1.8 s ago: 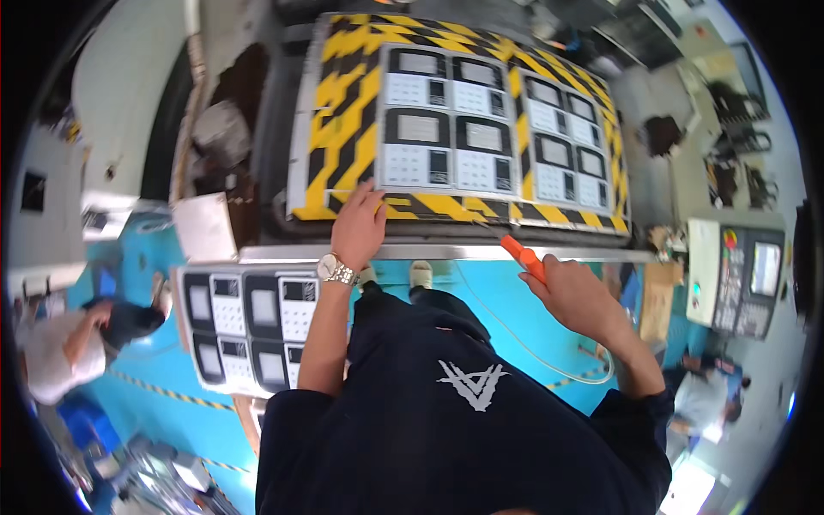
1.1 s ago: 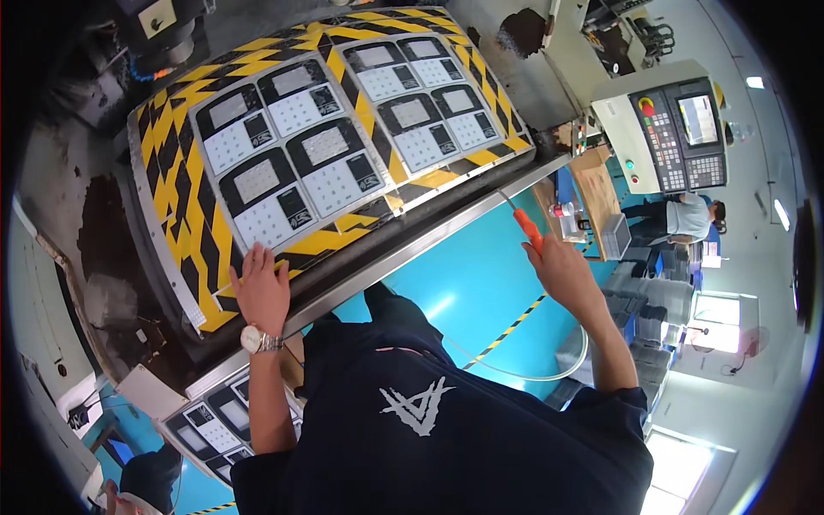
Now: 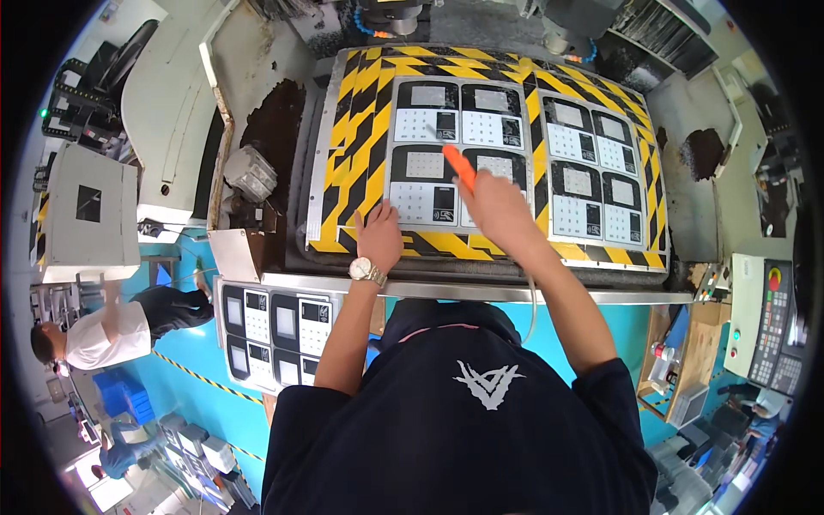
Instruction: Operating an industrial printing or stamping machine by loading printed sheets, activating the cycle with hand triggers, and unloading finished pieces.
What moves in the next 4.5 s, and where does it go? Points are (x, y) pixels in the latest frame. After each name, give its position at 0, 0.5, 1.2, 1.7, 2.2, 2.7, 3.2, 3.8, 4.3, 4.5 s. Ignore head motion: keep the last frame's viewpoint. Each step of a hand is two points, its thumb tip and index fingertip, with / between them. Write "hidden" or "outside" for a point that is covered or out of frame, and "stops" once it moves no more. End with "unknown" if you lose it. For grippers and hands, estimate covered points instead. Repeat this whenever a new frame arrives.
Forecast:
orange air blow gun: (458, 165) (531, 289) (498, 284) (444, 223) (442, 120) (499, 173) (437, 133) (504, 242) (499, 160) (526, 207)
left hand: (393, 227)/(393, 211) (383, 234)/(393, 213) (374, 233)/(387, 211) (388, 238)/(393, 211) (385, 230)/(394, 212) (380, 235)/(393, 214) (383, 239)/(393, 213) (388, 233)/(392, 213) (458, 235)/(460, 213) (449, 235)/(459, 212)
right hand: (459, 184)/(480, 193) (527, 308)/(553, 322) (503, 304)/(527, 309) (445, 243)/(469, 247) (437, 138)/(463, 148) (497, 189)/(516, 197) (440, 151)/(457, 157) (507, 263)/(525, 262) (495, 173)/(512, 181) (529, 226)/(546, 233)

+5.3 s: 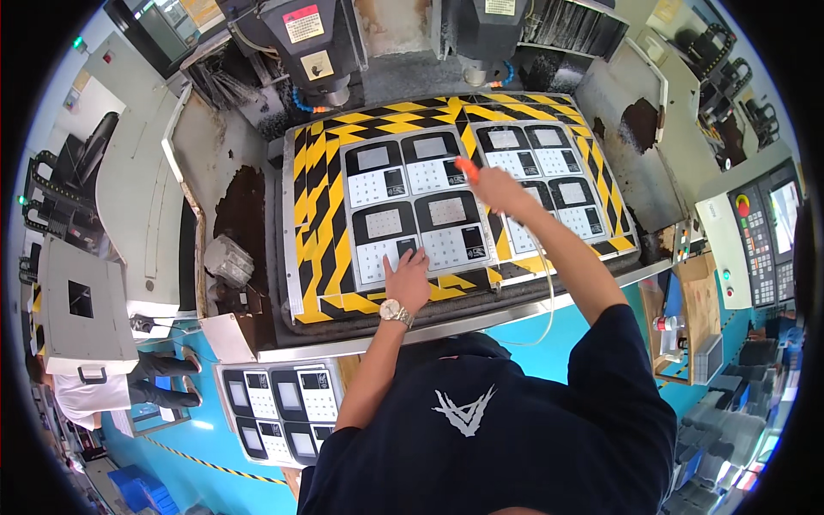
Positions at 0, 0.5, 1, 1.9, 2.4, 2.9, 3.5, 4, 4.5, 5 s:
orange air blow gun: (467, 169) (447, 162) (384, 186) (440, 201) (424, 254) (494, 304) (487, 194) (517, 202) (548, 273) (517, 176)
left hand: (420, 278)/(427, 261) (424, 277)/(427, 260) (429, 276)/(429, 259) (364, 229)/(357, 210) (332, 233)/(327, 219) (408, 212)/(396, 192) (403, 204)/(388, 189) (412, 203)/(394, 184) stops
right hand: (466, 181)/(486, 194) (438, 170)/(453, 190) (382, 201)/(401, 210) (437, 212)/(455, 227) (421, 266)/(443, 272) (485, 313)/(497, 329) (486, 208)/(500, 218) (517, 218)/(532, 225) (546, 289)/(564, 295) (516, 185)/(529, 197)

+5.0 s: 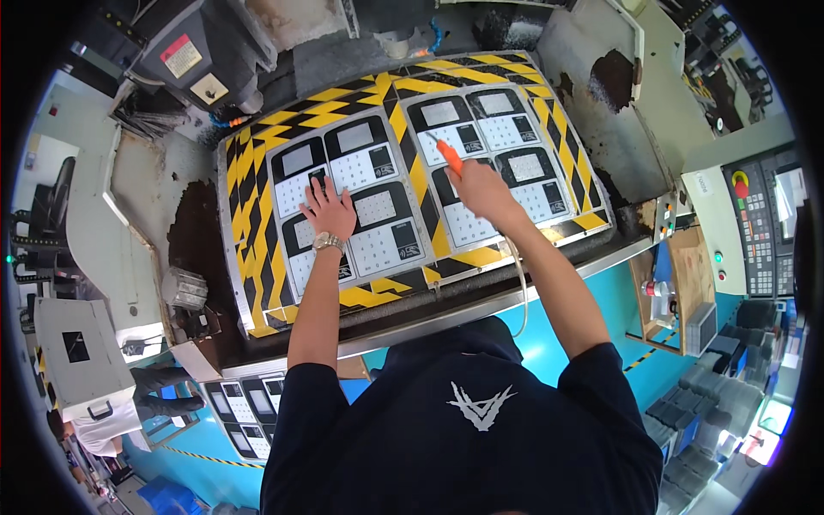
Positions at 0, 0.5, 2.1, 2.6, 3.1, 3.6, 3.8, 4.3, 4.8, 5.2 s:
orange air blow gun: (451, 158) (517, 276) (583, 203) (568, 179) (459, 179) (496, 153) (511, 137) (503, 156) (533, 132) (549, 137)
left hand: (345, 193)/(325, 179) (403, 199)/(397, 182) (481, 208)/(476, 188) (481, 208)/(477, 189) (481, 217)/(473, 192) (486, 210)/(481, 189) (485, 211)/(481, 190) (464, 177)/(455, 156) stops
right hand: (449, 171)/(468, 181) (520, 295)/(538, 294) (578, 218)/(582, 237) (561, 188)/(569, 207) (461, 190)/(477, 194) (497, 164)/(513, 170) (510, 149)/(525, 158) (504, 169)/(519, 176) (531, 142)/(544, 153) (547, 146)/(560, 156)

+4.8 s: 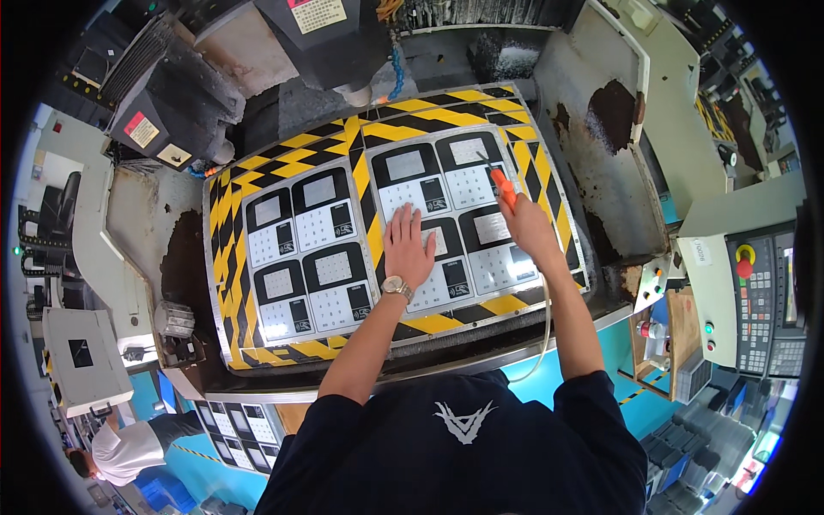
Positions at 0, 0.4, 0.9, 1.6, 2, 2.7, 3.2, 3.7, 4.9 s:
orange air blow gun: (503, 188) (524, 191) (527, 210) (521, 316) (513, 349) (473, 316) (475, 312) (465, 179) (287, 265)
left hand: (432, 236)/(417, 212) (432, 235)/(417, 212) (431, 234)/(417, 212) (395, 199)/(407, 204) (432, 232)/(425, 256) (400, 244)/(395, 230) (328, 250)/(312, 234) (331, 250)/(313, 233) (292, 253)/(280, 238)
right hand: (499, 201)/(516, 211) (520, 202)/(537, 212) (520, 221)/(535, 236) (513, 330)/(521, 347) (504, 365)/(515, 382) (470, 330)/(489, 339) (468, 324)/(487, 334) (456, 192)/(471, 207) (290, 280)/(317, 280)

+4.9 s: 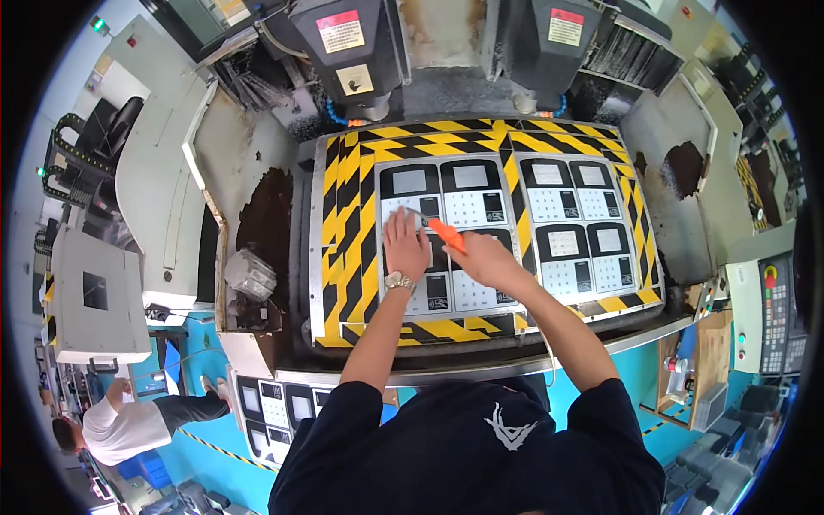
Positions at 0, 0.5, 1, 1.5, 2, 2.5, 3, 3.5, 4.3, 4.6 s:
orange air blow gun: (447, 234) (567, 212) (640, 238) (658, 348) (680, 322) stops
printed sheet of four keypad panels: (581, 223) (581, 223) (581, 223) (581, 223) (581, 223) (581, 223) (581, 223) (574, 223) (483, 231) (446, 235)
left hand: (422, 231)/(410, 213) (420, 231)/(411, 214) (452, 224)/(449, 218) (551, 243)/(548, 256) (534, 272)/(513, 261) (492, 257)/(483, 258) (493, 261)/(487, 270) (521, 264)/(512, 267) (420, 278)/(413, 266) (388, 286)/(379, 281)
right hand: (449, 250)/(469, 257) (554, 223)/(567, 240) (629, 246)/(635, 267) (651, 353)/(647, 367) (673, 328)/(671, 326) (703, 318)/(707, 303) (721, 296)/(726, 285) (618, 271)/(624, 257) (565, 278)/(567, 269) (522, 278)/(529, 270)

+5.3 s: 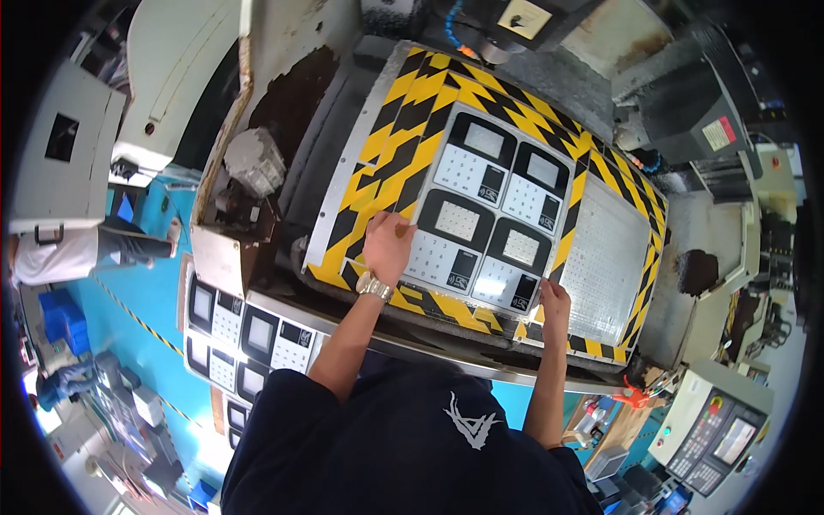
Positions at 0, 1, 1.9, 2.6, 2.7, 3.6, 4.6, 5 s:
printed sheet of four keypad panels: (494, 212) (493, 210) (524, 309) (268, 468) (262, 476) (271, 437) stops
printed sheet of four keypad panels: hidden (492, 210) (525, 286) (272, 439) (267, 455) (276, 427) hidden hidden
left hand: (412, 228)/(403, 226) (411, 224)/(402, 219) (449, 306)/(437, 301) (275, 489)/(275, 483) (273, 495)/(273, 491) (279, 458)/(279, 455) (385, 416)/(380, 415) (426, 394)/(422, 393)
right hand: (543, 280)/(540, 284) (539, 269)/(550, 271) (596, 329)/(590, 316) (349, 442)/(336, 430) (318, 448)/(307, 441) (304, 406)/(296, 399) (635, 352)/(642, 352) (640, 344)/(641, 352)

